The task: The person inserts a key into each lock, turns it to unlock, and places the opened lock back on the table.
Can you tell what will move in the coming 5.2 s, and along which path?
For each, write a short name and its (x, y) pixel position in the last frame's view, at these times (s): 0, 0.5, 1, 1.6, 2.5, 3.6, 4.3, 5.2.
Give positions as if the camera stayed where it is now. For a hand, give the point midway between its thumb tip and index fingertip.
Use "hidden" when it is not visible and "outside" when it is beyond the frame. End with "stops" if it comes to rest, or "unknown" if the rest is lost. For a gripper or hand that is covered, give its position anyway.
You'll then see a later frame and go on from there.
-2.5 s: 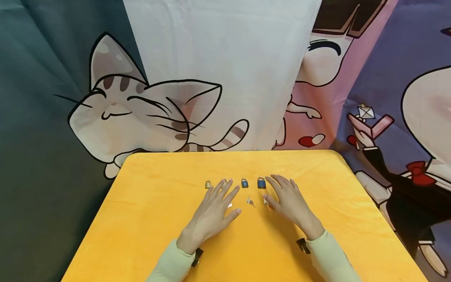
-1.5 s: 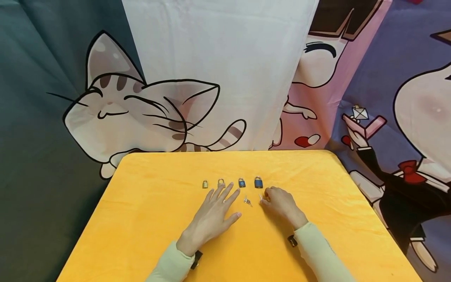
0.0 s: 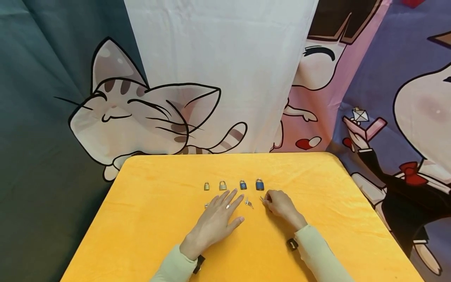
key with red tag: (264, 200) (267, 197) (265, 192) (261, 195) (250, 201) (238, 204) (241, 200) (250, 208)
left hand: (244, 208) (243, 204) (240, 199) (234, 194) (237, 195) (234, 199) stops
right hand: (265, 203) (268, 195) (268, 190) (261, 190) (248, 199) (239, 202) (238, 204) (243, 202)

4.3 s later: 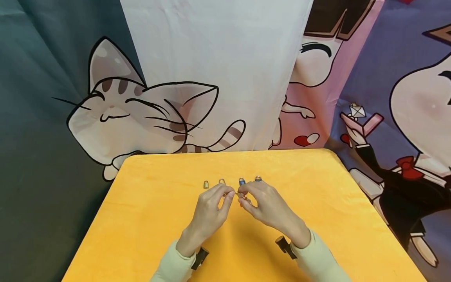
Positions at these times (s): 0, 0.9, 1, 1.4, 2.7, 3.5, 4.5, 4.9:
large blue padlock: (259, 179) (259, 179) (259, 179) (259, 179) (259, 183) (261, 181) (266, 179) (263, 166)
key with red tag: (240, 196) (249, 204) (250, 204) (260, 197) (271, 197) stops
left hand: (234, 196) (235, 196) (235, 195) (235, 192) (258, 180) (260, 183) (266, 184) (265, 168)
right hand: (237, 200) (242, 198) (244, 197) (256, 192) (268, 191) (269, 192) stops

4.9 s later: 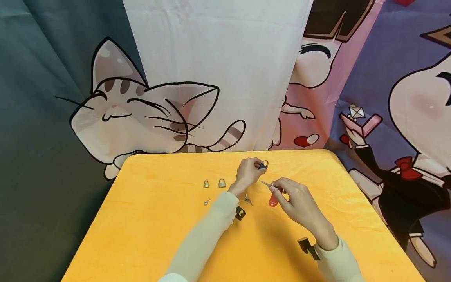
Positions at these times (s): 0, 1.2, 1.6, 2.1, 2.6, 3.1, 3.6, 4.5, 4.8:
large blue padlock: (263, 165) (250, 162) (241, 167) (232, 169) (227, 171) (227, 172) (230, 174) stops
key with red tag: (272, 196) (266, 195) (263, 196) (257, 194) (248, 195) (247, 195) (245, 196) stops
left hand: (265, 168) (251, 164) (242, 169) (232, 170) (226, 172) (226, 174) (229, 176) stops
right hand: (270, 190) (265, 190) (260, 191) (251, 190) (242, 190) (240, 190) stops

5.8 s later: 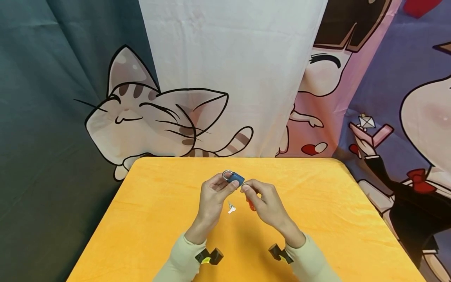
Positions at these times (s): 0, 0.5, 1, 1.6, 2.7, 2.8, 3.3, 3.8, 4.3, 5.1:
large blue padlock: (235, 179) (236, 179) (235, 179) (235, 179) (239, 187) (240, 188) (239, 190) (239, 187) (241, 188) (244, 184)
key with red tag: (250, 201) (251, 202) (251, 202) (246, 201) (241, 200) (241, 200) (243, 197) (243, 197) (243, 197) (251, 198)
left hand: (237, 182) (238, 182) (237, 183) (237, 183) (242, 192) (243, 192) (242, 193) (240, 190) (243, 190) (247, 188)
right hand: (242, 193) (243, 193) (242, 194) (241, 193) (247, 186) (246, 187) (243, 191) (241, 196) (236, 202) (248, 194)

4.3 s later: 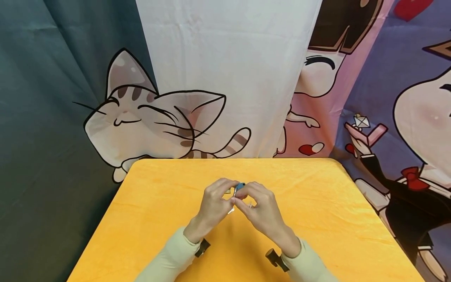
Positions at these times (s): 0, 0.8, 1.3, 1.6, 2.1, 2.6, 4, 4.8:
large blue padlock: (240, 187) (241, 184) (251, 182) (258, 182) (266, 182) (267, 185) stops
key with red tag: (242, 197) (249, 197) (252, 197) (260, 194) (266, 197) stops
left hand: (241, 189) (245, 187) (255, 185) (262, 185) (269, 185) (270, 188) (270, 191) (262, 174)
right hand: (234, 201) (246, 194) (259, 192) (263, 195) (265, 204) (263, 209) (263, 210) (271, 201)

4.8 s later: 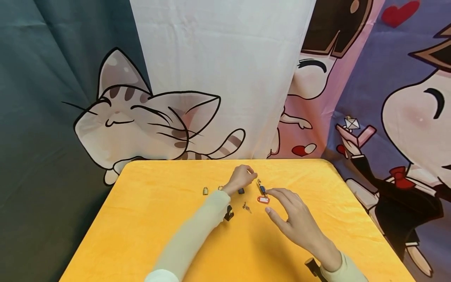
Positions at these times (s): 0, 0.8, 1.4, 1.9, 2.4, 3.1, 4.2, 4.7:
left hand: (256, 175) (246, 179) (228, 186) (218, 186) (212, 189) (213, 192) unknown
right hand: (266, 202) (262, 197) (252, 187) (245, 188) (239, 198) (245, 208) stops

